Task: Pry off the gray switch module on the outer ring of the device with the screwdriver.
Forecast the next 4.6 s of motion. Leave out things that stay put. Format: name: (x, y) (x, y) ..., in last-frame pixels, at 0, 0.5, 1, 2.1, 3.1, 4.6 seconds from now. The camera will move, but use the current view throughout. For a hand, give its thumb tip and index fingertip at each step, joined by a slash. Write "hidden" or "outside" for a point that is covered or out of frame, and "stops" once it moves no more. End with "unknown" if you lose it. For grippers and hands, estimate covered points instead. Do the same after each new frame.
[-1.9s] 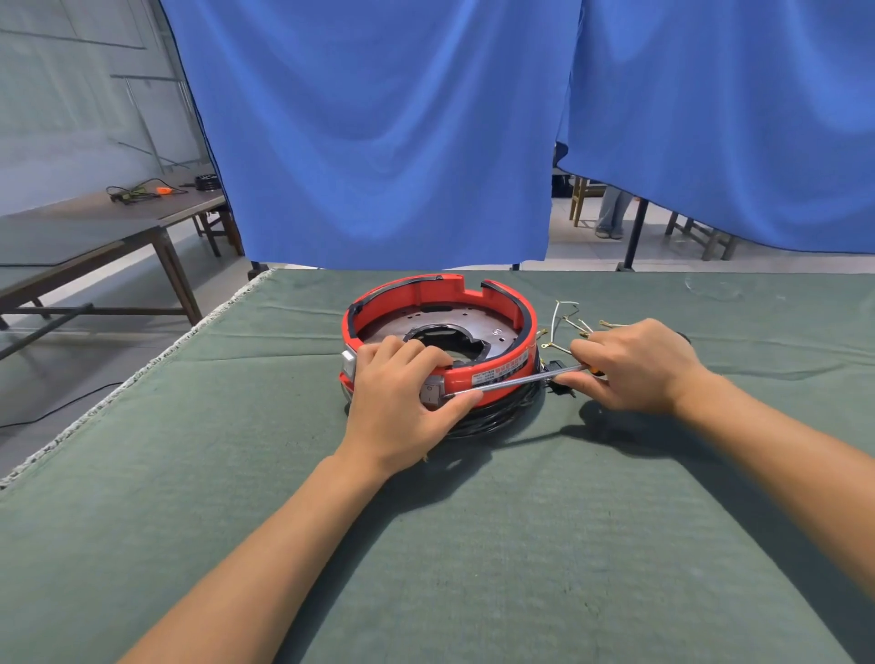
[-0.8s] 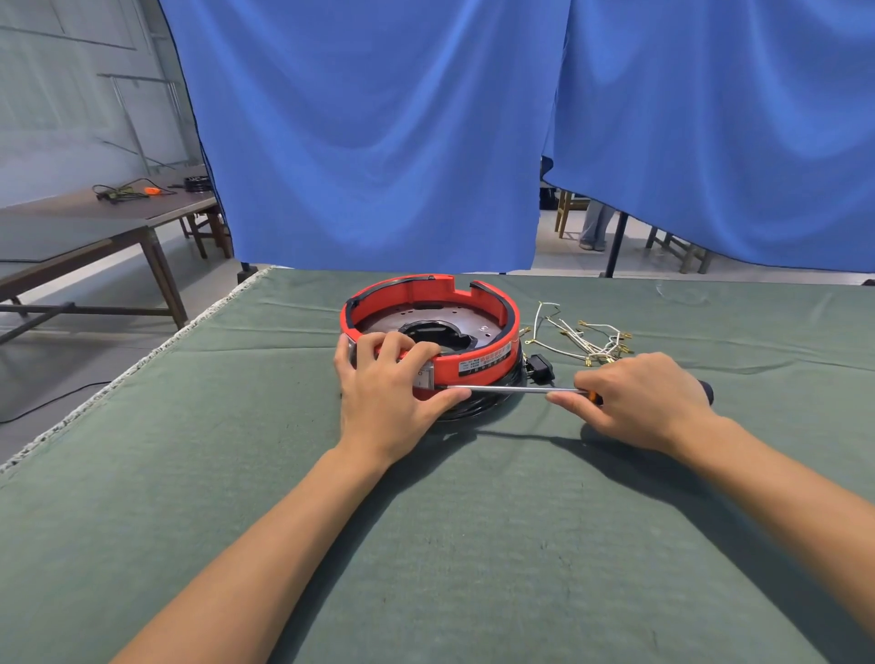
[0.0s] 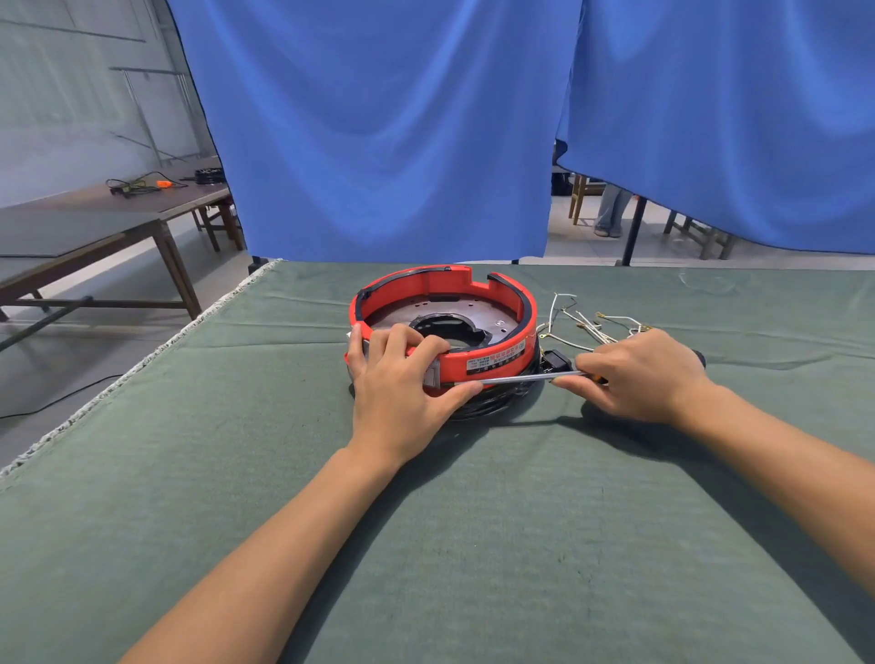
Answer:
screwdriver with black and orange handle: (571, 374) (570, 367) (599, 395) (571, 396) (584, 394) (573, 379)
right hand: (555, 372)/(608, 382) (554, 367)/(601, 375) (569, 398)/(627, 406) (537, 390)/(616, 407) (551, 391)/(629, 407) (553, 374)/(607, 387)

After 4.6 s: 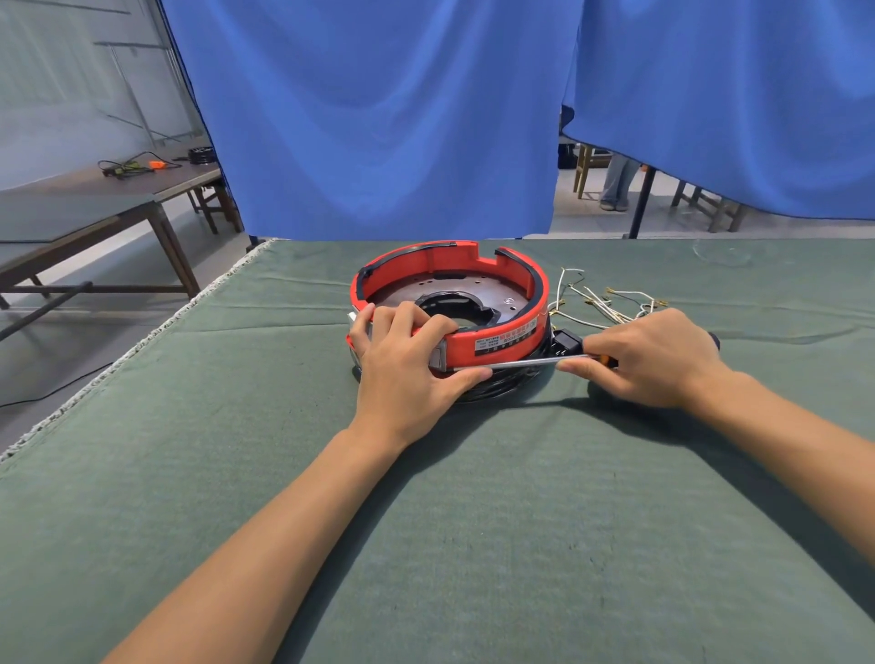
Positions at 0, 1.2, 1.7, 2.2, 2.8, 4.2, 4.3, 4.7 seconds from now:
screwdriver with black and orange handle: (582, 359) (609, 365) (569, 365) (559, 356) (547, 351) (598, 371) (599, 371) (602, 383)
round red and black device: (450, 319) (447, 324) (445, 323) (450, 320) (467, 326) (474, 328) stops
left hand: (489, 363)/(452, 335) (471, 352)/(439, 327) (460, 316)/(437, 335) (418, 325)/(439, 337) (418, 330)/(444, 328) (486, 351)/(464, 333) stops
right hand: (562, 353)/(618, 366) (585, 366)/(649, 377) (550, 371)/(607, 385) (528, 359)/(579, 372) (525, 354)/(574, 364) (582, 378)/(636, 381) (581, 376)/(640, 379) (582, 389)/(631, 395)

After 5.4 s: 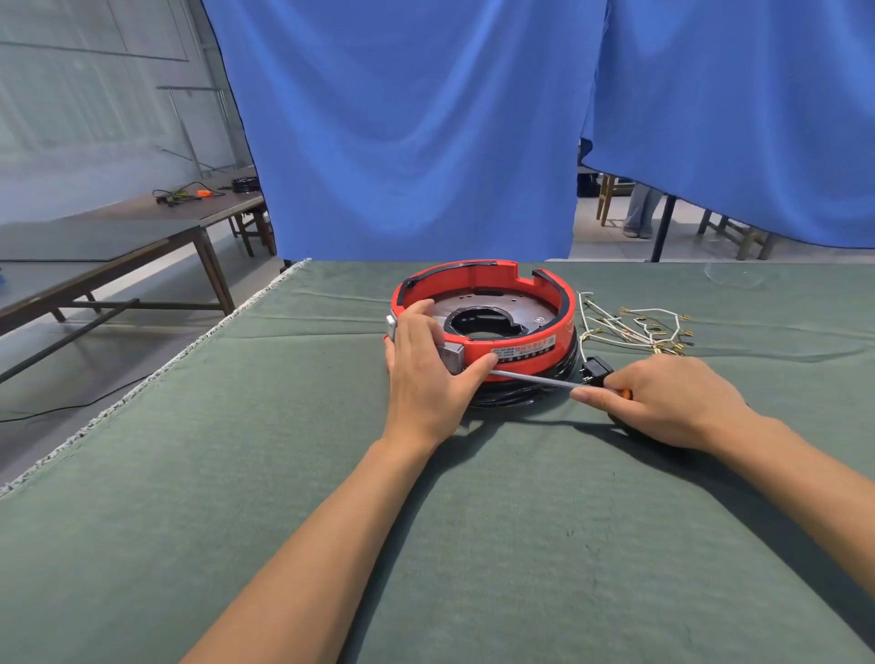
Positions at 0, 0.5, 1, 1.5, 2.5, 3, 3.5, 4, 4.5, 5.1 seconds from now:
screwdriver with black and orange handle: (602, 390) (595, 372) (534, 353) (526, 349) (551, 321) (632, 329) (585, 354) (576, 346) (562, 362) (578, 389)
round red and black device: (484, 331) (482, 333) (484, 330) (479, 328) (471, 326) (475, 325) (399, 327) (407, 319) (413, 328) (417, 327)
gray switch module: (453, 357) (449, 355) (459, 354) (458, 353) (492, 341) (578, 343) (557, 358) (543, 355) stops
left hand: (493, 354)/(446, 336) (465, 350)/(433, 353) (474, 357)/(443, 358) (475, 352)/(449, 355) (492, 345)/(491, 322) (501, 360)/(479, 343) (455, 349)/(433, 334) (429, 355)/(435, 318) (453, 356)/(421, 337) (444, 347)/(432, 322)
right hand: (583, 395)/(636, 409) (574, 370)/(628, 399) (502, 352)/(520, 325) (492, 342)/(506, 337) (504, 315)/(513, 350) (591, 349)/(599, 349) (568, 366)/(572, 356) (555, 350)/(575, 362) (552, 355)/(579, 380) (561, 385)/(612, 410)

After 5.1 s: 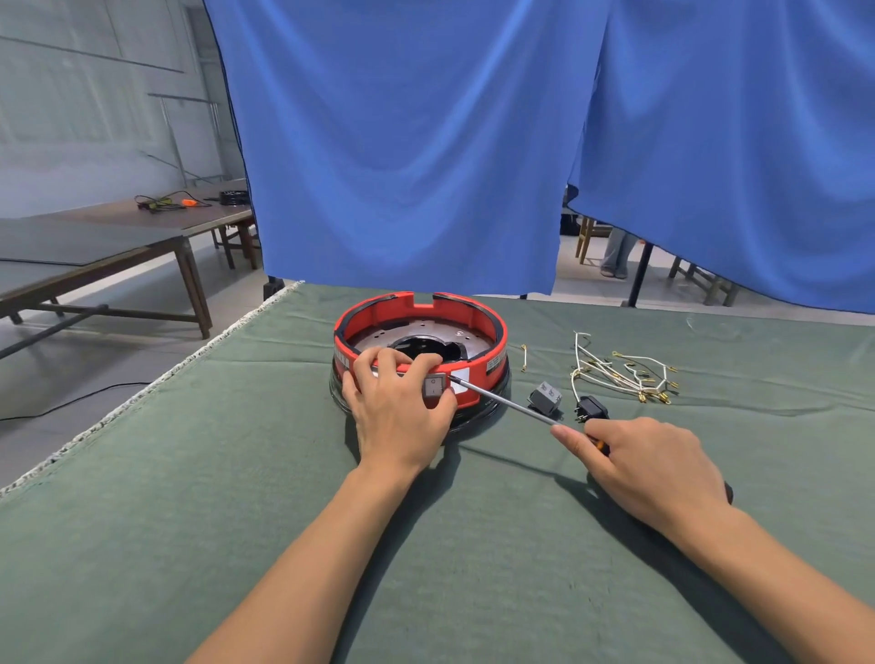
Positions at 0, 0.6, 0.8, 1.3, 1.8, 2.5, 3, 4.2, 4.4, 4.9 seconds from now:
screwdriver with black and orange handle: (581, 435) (586, 428) (582, 415) (578, 374) (577, 370) (590, 415) (572, 371) (587, 409) (579, 384) (556, 351)
left hand: (448, 384)/(436, 358) (461, 379)/(442, 358) (455, 378)/(442, 356) (454, 384)/(445, 363) (449, 383)/(452, 364) (437, 361)/(431, 378) (436, 361)/(435, 378) (426, 359)/(428, 378) (427, 358)/(430, 378) (436, 360)/(434, 373)
right hand: (567, 432)/(612, 457) (555, 415)/(607, 446) (562, 412)/(608, 431) (558, 378)/(605, 383) (564, 376)/(596, 380) (556, 413)/(614, 429) (563, 383)/(593, 377) (562, 419)/(617, 421) (564, 403)/(599, 394) (540, 355)/(584, 350)

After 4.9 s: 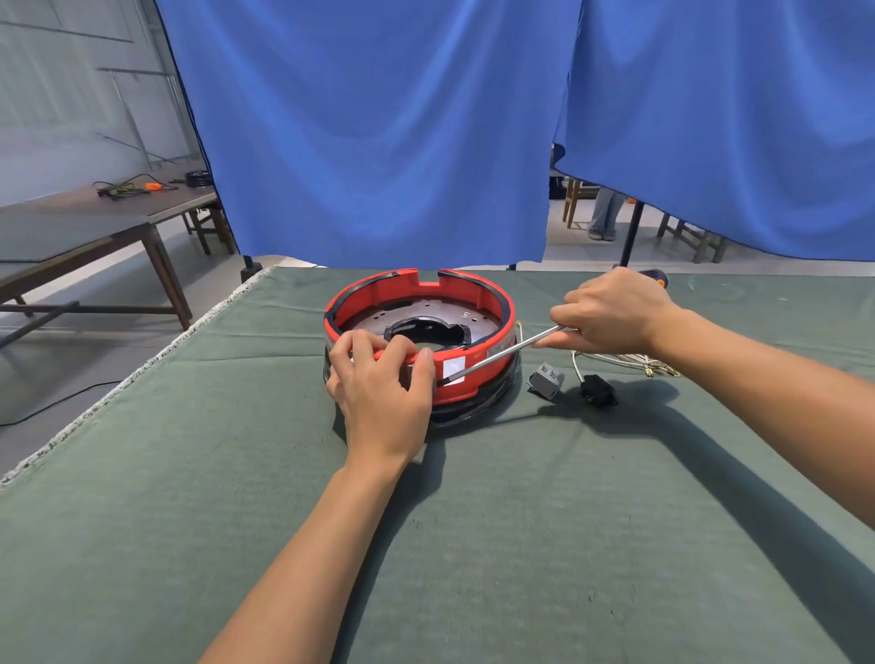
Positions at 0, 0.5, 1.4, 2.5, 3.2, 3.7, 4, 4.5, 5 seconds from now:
screwdriver with black and orange handle: (555, 329) (546, 336) (594, 381) (594, 377) (559, 345) (545, 338) (558, 357) (593, 395) (578, 402)
right hand: (538, 335)/(586, 325) (519, 349)/(573, 336) (582, 391)/(619, 388) (571, 388)/(614, 382) (548, 355)/(582, 343) (518, 338)/(565, 337) (534, 362)/(590, 361) (569, 407)/(624, 405) (563, 408)/(608, 414)

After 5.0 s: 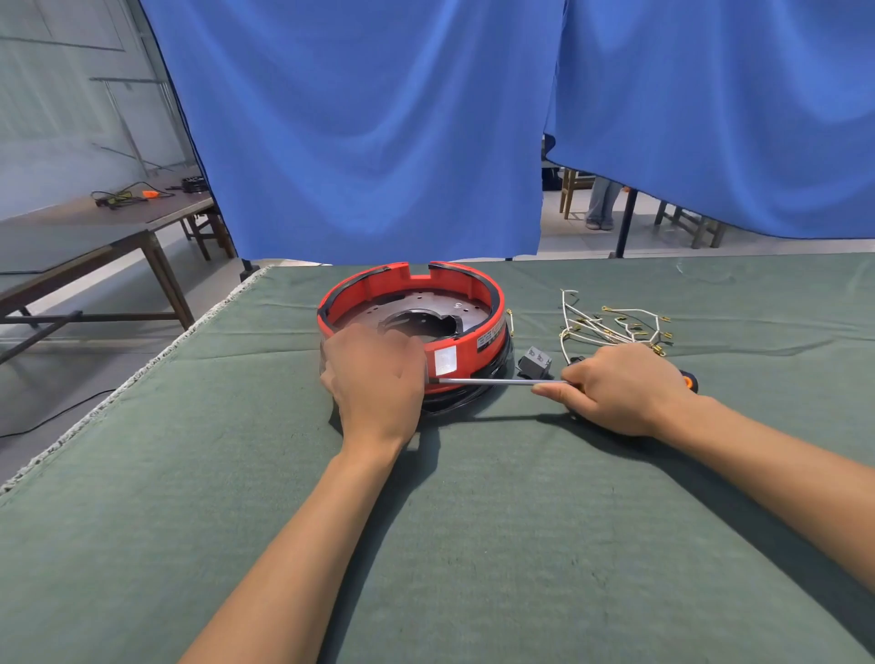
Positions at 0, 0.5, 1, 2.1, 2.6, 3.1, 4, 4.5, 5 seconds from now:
screwdriver with black and orange handle: (563, 382) (546, 366) (565, 380) (539, 364) (593, 353) (565, 327) (552, 327) (560, 330) (550, 317)
round red and black device: (413, 337) (415, 336) (415, 335) (420, 339) (417, 343) (415, 345) (419, 340) (421, 341) (435, 341)
left hand: (412, 336)/(419, 353) (412, 336)/(419, 351) (382, 346)/(415, 342) (407, 342)/(416, 359) (380, 358)/(400, 342) (438, 360)/(411, 346) (390, 341)/(410, 348) stops
right hand: (547, 387)/(594, 393) (529, 371)/(570, 374) (545, 390)/(597, 388) (521, 364)/(568, 367) (568, 349)/(631, 366) (528, 319)/(603, 328) (526, 307)/(581, 328) (530, 293)/(592, 326) (526, 279)/(586, 310)

